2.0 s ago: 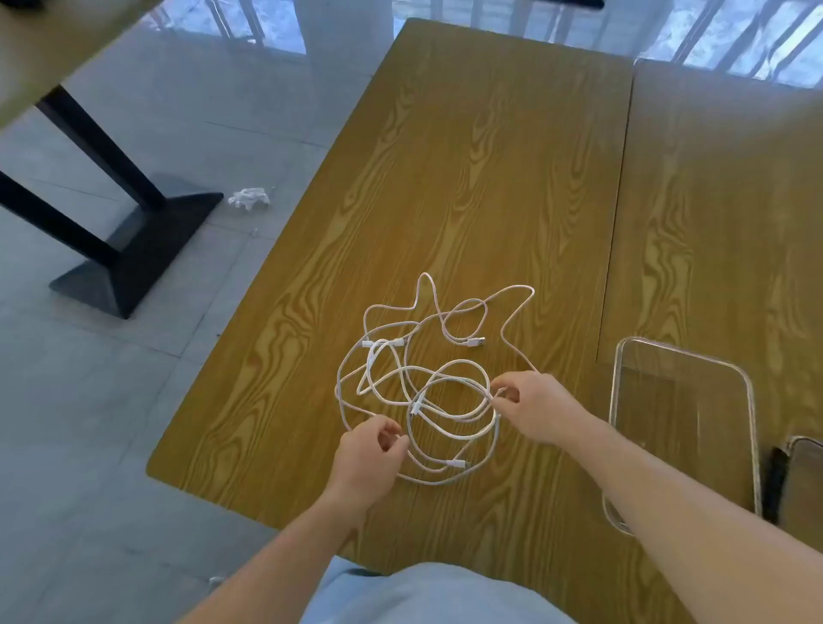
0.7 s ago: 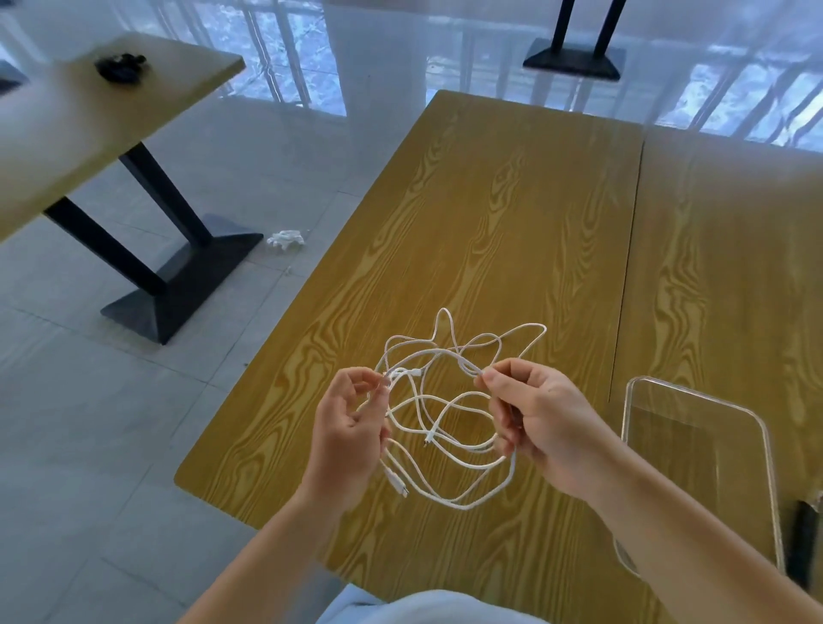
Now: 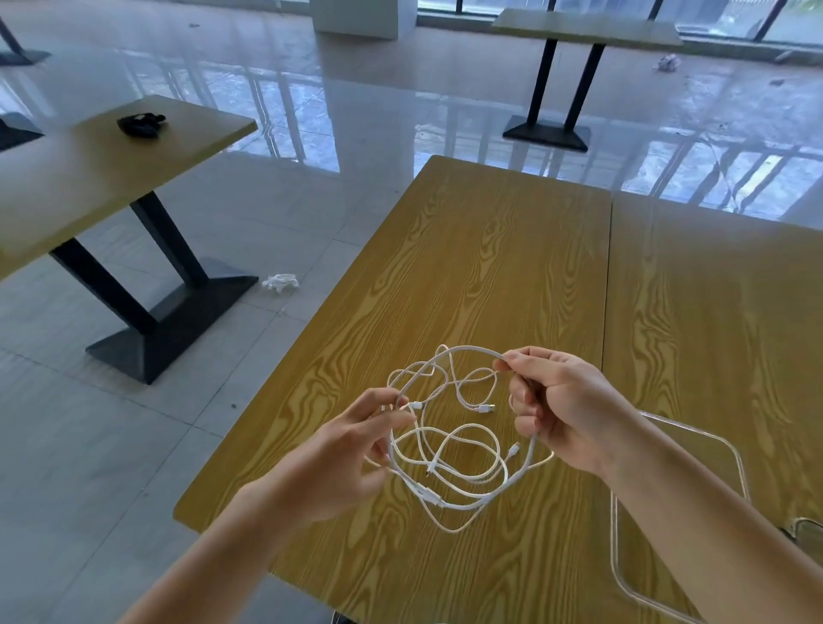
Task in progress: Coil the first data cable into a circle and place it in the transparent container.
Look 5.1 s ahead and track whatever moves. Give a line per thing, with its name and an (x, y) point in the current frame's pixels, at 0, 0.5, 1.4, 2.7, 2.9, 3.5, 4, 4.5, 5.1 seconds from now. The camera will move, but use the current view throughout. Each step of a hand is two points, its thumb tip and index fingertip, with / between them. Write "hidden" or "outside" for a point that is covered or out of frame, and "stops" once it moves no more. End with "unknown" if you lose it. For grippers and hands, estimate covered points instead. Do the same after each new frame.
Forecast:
light grey data cable: (460, 425) (462, 418) (455, 392) (418, 390) (400, 402) (362, 427) (362, 386) (374, 356) (366, 377)
left hand: (389, 464)/(419, 420) (396, 451)/(395, 422) (473, 427)/(450, 372) (394, 338)/(435, 359) (374, 339)/(414, 355) (364, 320)/(395, 355) (317, 343)/(362, 363) (328, 341)/(363, 354) (338, 314)/(384, 338)
right hand: (503, 359)/(490, 370) (506, 349)/(496, 361) (453, 374)/(456, 392) (413, 426)/(402, 438) (408, 447)/(397, 461) (398, 482)/(420, 482) (406, 326)/(419, 336) (405, 311)/(394, 331) (376, 402)/(355, 391)

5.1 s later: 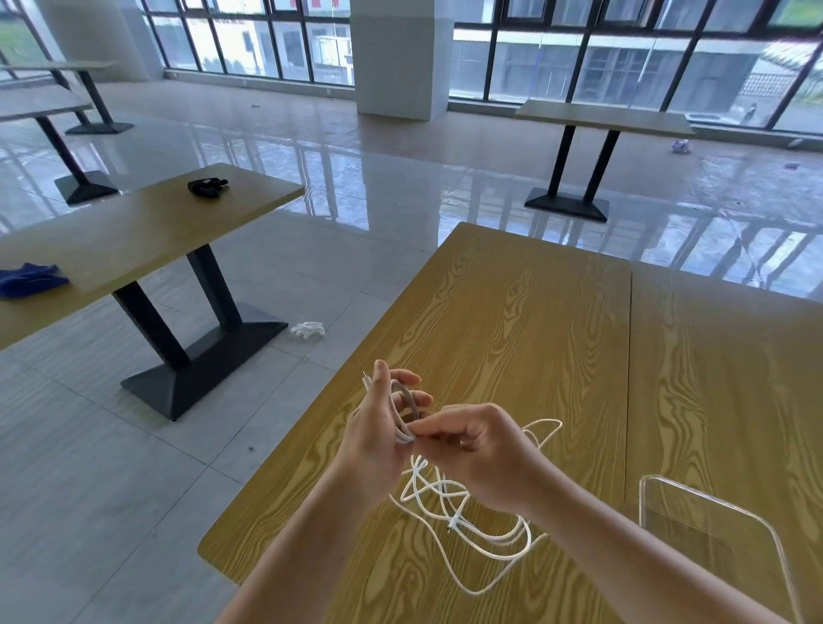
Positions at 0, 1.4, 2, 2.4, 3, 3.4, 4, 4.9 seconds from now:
light grey data cable: (405, 418) (395, 468) (432, 469) (432, 457) (431, 455) (420, 457) (415, 458) (440, 431)
left hand: (384, 360)/(422, 384) (391, 411)/(410, 439) (417, 441)/(431, 460) (428, 444)/(442, 453) (404, 467)/(407, 480) (383, 471)/(388, 482) (391, 456)/(404, 465) (429, 432)/(433, 444)
right hand: (414, 441)/(396, 430) (427, 399)/(416, 404) (459, 384)/(462, 360) (469, 370)/(469, 375) (517, 408)/(509, 408) (498, 419)/(492, 421) (467, 427)/(457, 423) (468, 392)/(470, 404)

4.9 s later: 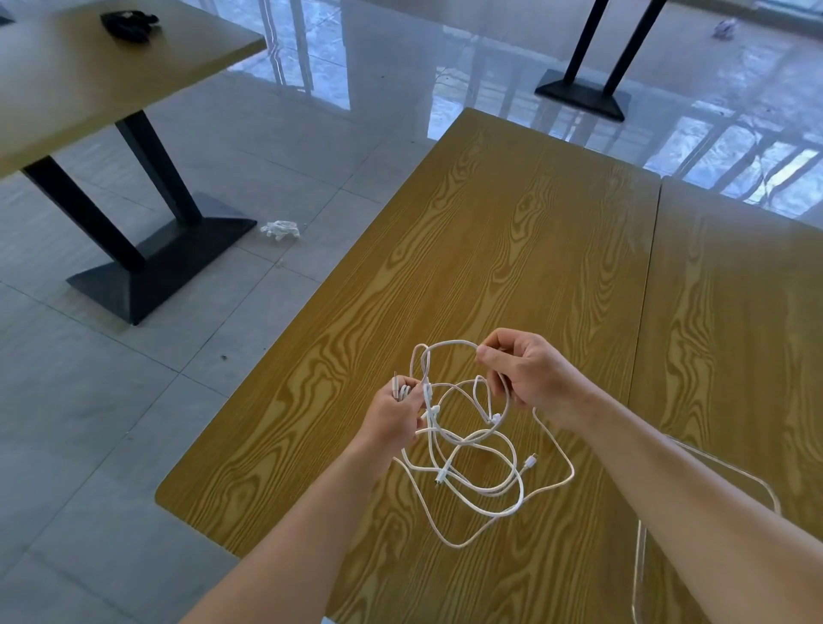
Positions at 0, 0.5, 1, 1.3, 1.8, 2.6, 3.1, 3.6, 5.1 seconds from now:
light grey data cable: (437, 389) (431, 383) (443, 384) (451, 399) (457, 425) (440, 448) (453, 473) (445, 470) (461, 440)
left hand: (422, 384)/(426, 395) (412, 393)/(420, 403) (403, 394)/(403, 382) (389, 379)/(411, 392) (387, 364)/(403, 395) (432, 431)/(442, 407) (463, 495)/(481, 462) (449, 483)/(470, 452) (451, 382)/(474, 402)
right hand: (477, 348)/(479, 366) (474, 331)/(466, 343) (515, 323)/(507, 332) (539, 339)/(532, 349) (561, 412)/(557, 419) (563, 427)/(556, 432) (554, 386)/(549, 384) (541, 423)/(531, 400) (471, 475)/(476, 479)

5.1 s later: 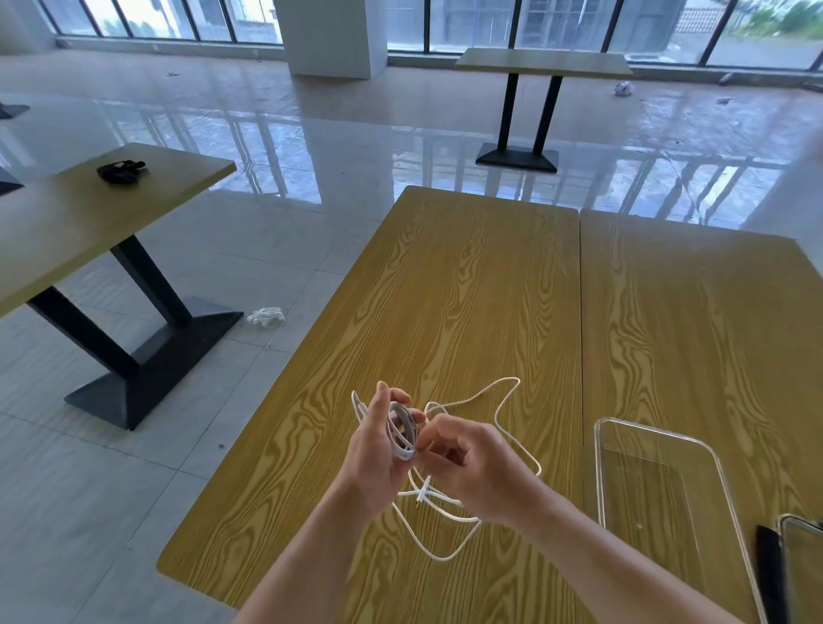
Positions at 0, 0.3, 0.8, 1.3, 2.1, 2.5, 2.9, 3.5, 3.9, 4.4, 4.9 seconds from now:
light grey data cable: (403, 431) (394, 430) (390, 432) (406, 438) (415, 425) (416, 411) (422, 414) (423, 423) (430, 427) (434, 432) (436, 447)
left hand: (387, 386)/(413, 403) (402, 406)/(403, 404) (410, 425)/(403, 406) (427, 434)/(422, 416) (409, 389)/(420, 397) (412, 380)/(421, 386) (378, 369)/(434, 382) (395, 377)/(445, 394) (394, 379)/(450, 400) (433, 414)/(433, 428) (436, 390)/(443, 450)
right hand: (413, 457)/(416, 458) (417, 463)/(410, 473) (478, 464)/(491, 479) (470, 402)/(476, 404) (430, 431)/(430, 423) (418, 432)/(430, 415) (425, 435)/(432, 396) (428, 445)/(433, 411) (431, 445)/(441, 410) (439, 441)/(443, 409) (440, 450)/(434, 415)

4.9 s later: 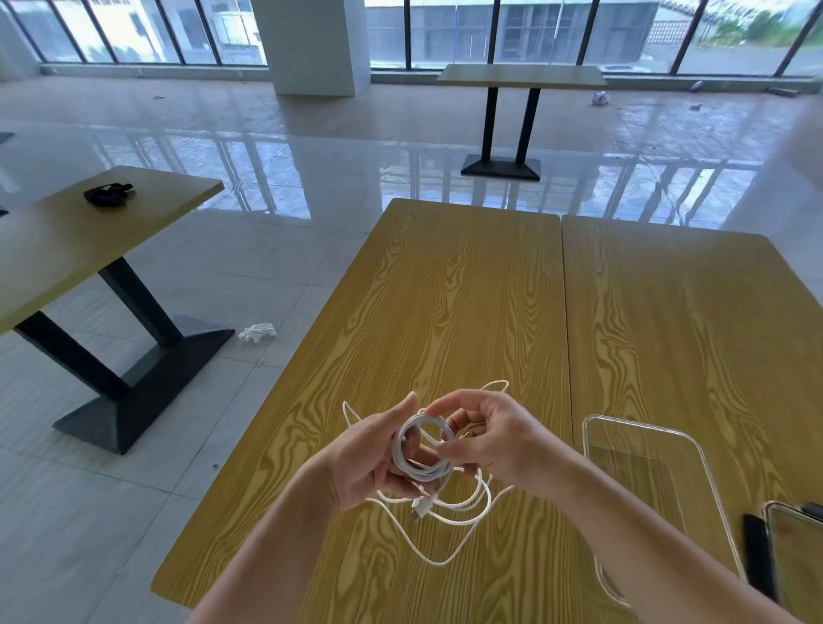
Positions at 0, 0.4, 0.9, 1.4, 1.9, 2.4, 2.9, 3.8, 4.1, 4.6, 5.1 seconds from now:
light grey data cable: (423, 448) (420, 445) (401, 431) (401, 426) (416, 417) (415, 422) (416, 428) (419, 426) (414, 426) (410, 421) (400, 420)
left hand: (421, 392)/(431, 451) (423, 398)/(454, 409) (405, 393)/(409, 398) (415, 408)/(411, 396) (418, 403)/(418, 386) (418, 404)/(421, 388) (419, 406)/(423, 393) (423, 411)/(430, 392) (416, 409)/(428, 391) (408, 414)/(422, 395) (396, 407)/(401, 385)
right hand: (427, 451)/(421, 417) (427, 447)/(430, 421) (420, 448)/(436, 446) (449, 446)/(458, 435) (456, 410)/(469, 408) (429, 445)/(433, 422) (449, 428)/(430, 424) (437, 421)/(437, 412) (448, 422)/(427, 422) (415, 450)/(410, 437) (447, 443)/(443, 446)

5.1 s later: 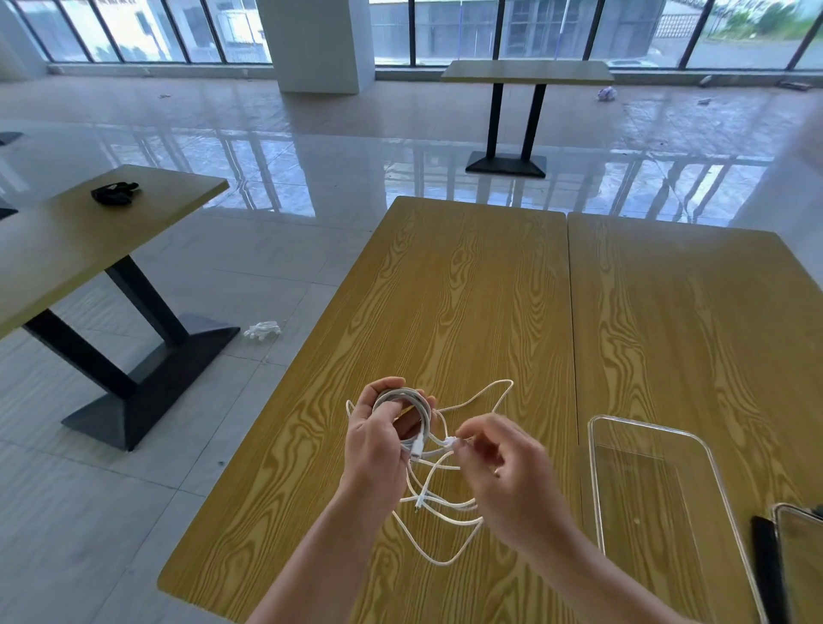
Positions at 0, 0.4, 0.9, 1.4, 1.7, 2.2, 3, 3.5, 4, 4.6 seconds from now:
light grey data cable: (404, 421) (420, 414) (427, 428) (431, 432) (433, 433) (410, 436) (407, 425) (534, 447) (650, 479) (666, 477)
left hand: (400, 407)/(405, 385) (420, 400)/(420, 379) (421, 415)/(426, 394) (416, 418)/(434, 407) (416, 425)/(440, 413) (395, 427)/(417, 415) (393, 404)/(396, 401) (519, 428)/(520, 425) (635, 450)/(639, 454) (646, 457)/(652, 460)
right hand: (452, 444)/(447, 447) (443, 439)/(458, 429) (438, 459)/(417, 446) (454, 429)/(453, 407) (434, 425)/(449, 420) (432, 421)/(436, 424) (420, 434)/(430, 422) (550, 460)/(555, 449) (669, 493)/(671, 494) (679, 494)/(674, 480)

